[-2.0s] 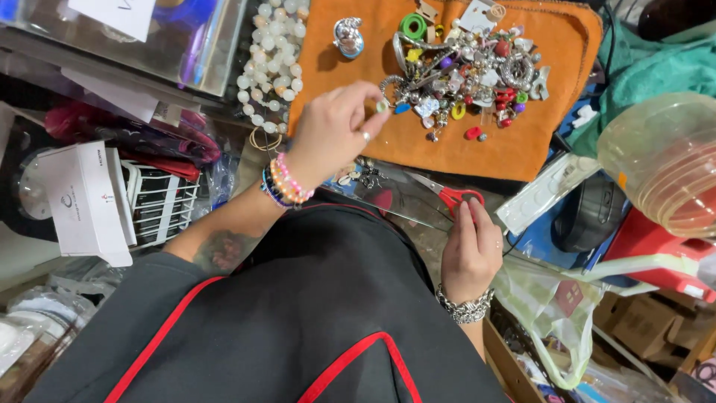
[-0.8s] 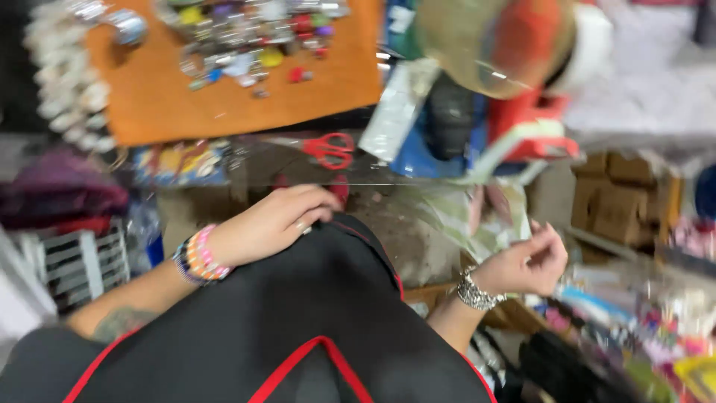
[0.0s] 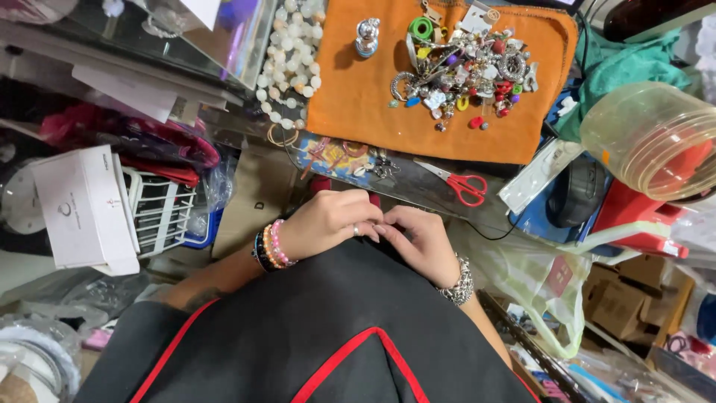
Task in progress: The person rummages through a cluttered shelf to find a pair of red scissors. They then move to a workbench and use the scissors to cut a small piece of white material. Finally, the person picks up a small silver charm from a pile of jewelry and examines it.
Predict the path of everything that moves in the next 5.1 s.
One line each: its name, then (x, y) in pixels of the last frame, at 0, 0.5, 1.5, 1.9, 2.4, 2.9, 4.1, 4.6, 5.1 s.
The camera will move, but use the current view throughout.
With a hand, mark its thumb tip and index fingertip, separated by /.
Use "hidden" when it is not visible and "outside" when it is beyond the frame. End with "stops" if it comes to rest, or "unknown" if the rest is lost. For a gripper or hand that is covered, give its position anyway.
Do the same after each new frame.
pile of beads and jewelry: (468, 69) (468, 69) (468, 69) (469, 68) (471, 61) (478, 57) (472, 79) stops
left hand: (381, 231)/(383, 220) (356, 215)/(347, 207) (385, 101)/(400, 83) (397, 70)/(430, 53) (372, 88)/(394, 72) (405, 82)/(425, 68) (409, 61)/(423, 69) (408, 66)/(420, 76) (437, 132)/(438, 122)
right hand: (376, 226)/(378, 229) (362, 212)/(361, 214) (452, 205)/(454, 212) (442, 148)/(442, 139) (446, 98)/(450, 95) (441, 93)/(447, 81) (460, 173)/(468, 176) (462, 179)/(466, 180) (443, 182)/(437, 177)

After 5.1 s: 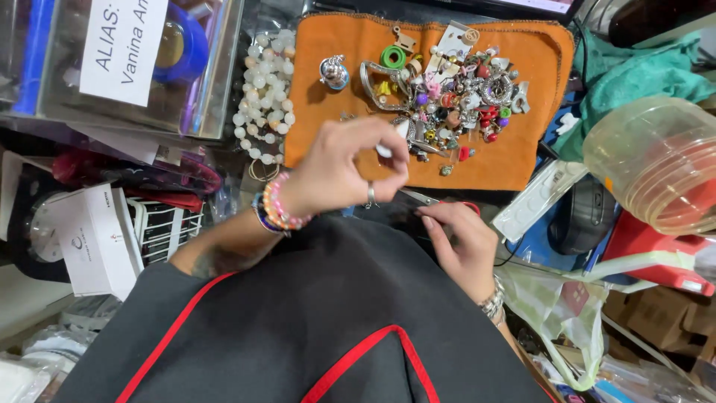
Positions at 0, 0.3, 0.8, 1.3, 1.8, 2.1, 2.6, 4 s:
small silver charm: hidden hidden (409, 235) (403, 254) (411, 266) (411, 269) (413, 273) (405, 276)
left hand: (409, 170)/(407, 162) (406, 205)/(407, 204) (401, 239)/(408, 230) (388, 241)/(409, 223) (402, 261)/(416, 253) (403, 262)/(421, 256) (403, 266)/(415, 263) (398, 271)/(407, 271)
right hand: (426, 215)/(420, 210) (406, 208)/(394, 202) (419, 224)/(410, 226) (400, 252)/(414, 247) (409, 261)/(422, 267) (409, 263)/(419, 268) (413, 269)/(420, 270) (406, 270)/(411, 279)

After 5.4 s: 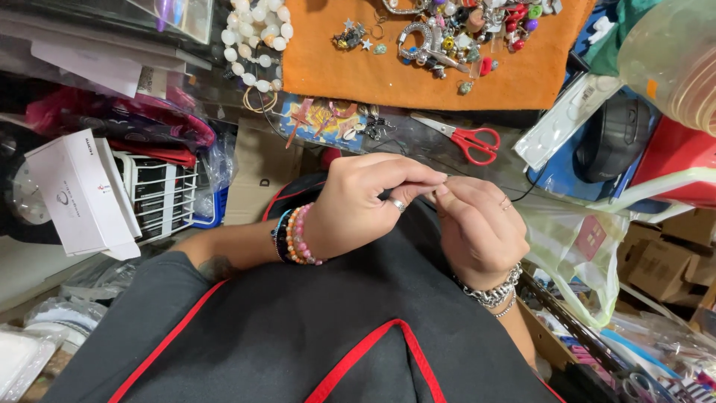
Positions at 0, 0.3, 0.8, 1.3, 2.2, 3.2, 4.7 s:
left hand: (432, 175)/(440, 179) (439, 179)/(447, 183) (443, 183)/(451, 182) (453, 193)/(458, 196) (467, 200)/(474, 213) (469, 205)/(477, 220) (468, 179)/(464, 177)
right hand: (437, 181)/(438, 197) (444, 184)/(445, 194) (454, 181)/(449, 183) (454, 191)/(448, 204) (478, 197)/(466, 208) (475, 200)/(467, 207) (460, 173)/(454, 180)

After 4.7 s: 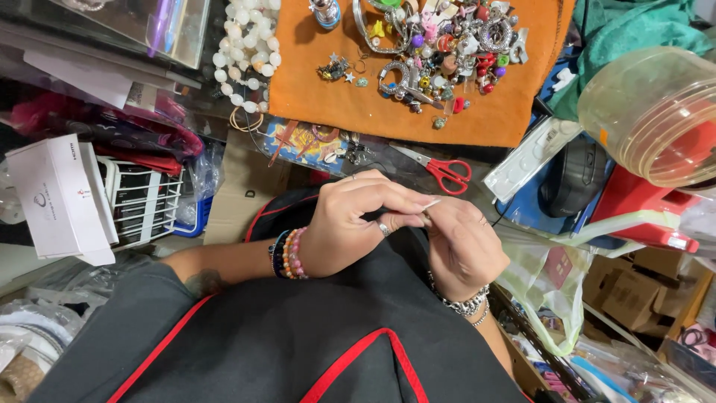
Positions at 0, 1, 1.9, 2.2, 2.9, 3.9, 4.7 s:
small silver charm: hidden hidden hidden hidden (391, 216) (403, 213) (407, 220)
left hand: (428, 214)/(424, 212) (423, 235)/(430, 244) (420, 241)/(421, 248) (396, 250)/(412, 256) (387, 198)/(398, 186) (393, 204)/(406, 201) (394, 212)/(410, 213)
right hand: (424, 206)/(419, 212) (433, 229)/(427, 237) (414, 239)/(422, 249) (409, 245)/(417, 246) (395, 225)/(401, 225) (400, 214)/(403, 217) (404, 223)/(408, 225)

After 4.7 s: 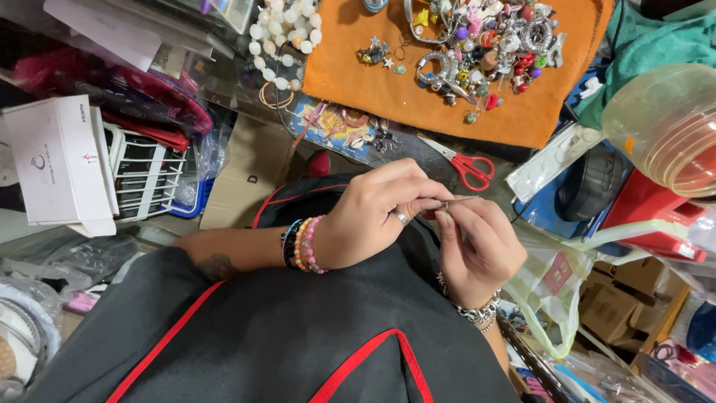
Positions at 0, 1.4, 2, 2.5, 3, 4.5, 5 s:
small silver charm: (445, 205) (442, 226) (446, 231) (451, 234) (454, 228) (439, 220) (435, 213)
left hand: (436, 195)/(452, 197) (438, 211)/(446, 212) (443, 216)/(458, 226) (445, 216)/(462, 227) (447, 210)/(465, 219) (437, 203)/(449, 211) (433, 198)/(442, 203)
right hand: (440, 208)/(442, 212) (433, 215)/(435, 221) (433, 220)/(436, 230) (441, 222)/(442, 233) (444, 217)/(443, 225) (425, 209)/(427, 214) (431, 200)/(429, 211)

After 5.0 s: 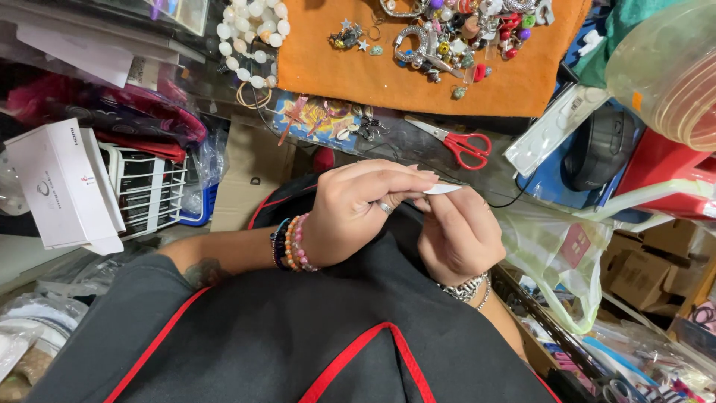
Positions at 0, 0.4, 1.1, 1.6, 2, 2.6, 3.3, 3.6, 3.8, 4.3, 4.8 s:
small silver charm: (426, 199) (431, 208) (433, 220) hidden hidden hidden (355, 133) (379, 82) hidden hidden hidden
left hand: (420, 184)/(430, 188) (426, 190)/(434, 195) (419, 204)/(438, 211) (420, 224)/(438, 234) (412, 227)/(439, 236) (407, 188)/(434, 191) (339, 127)/(345, 122) (300, 95)/(303, 81) (290, 97)/(295, 90) (302, 121)/(304, 121) (355, 169)/(356, 170)
right hand: (422, 186)/(422, 197) (426, 193)/(425, 201) (424, 203)/(422, 212) (423, 217)/(420, 232) (421, 214)/(418, 233) (419, 187)/(424, 194) (363, 132)/(369, 137) (382, 81)/(385, 86) (391, 33)/(394, 44) (402, 120)/(403, 120) (396, 134)/(402, 131)

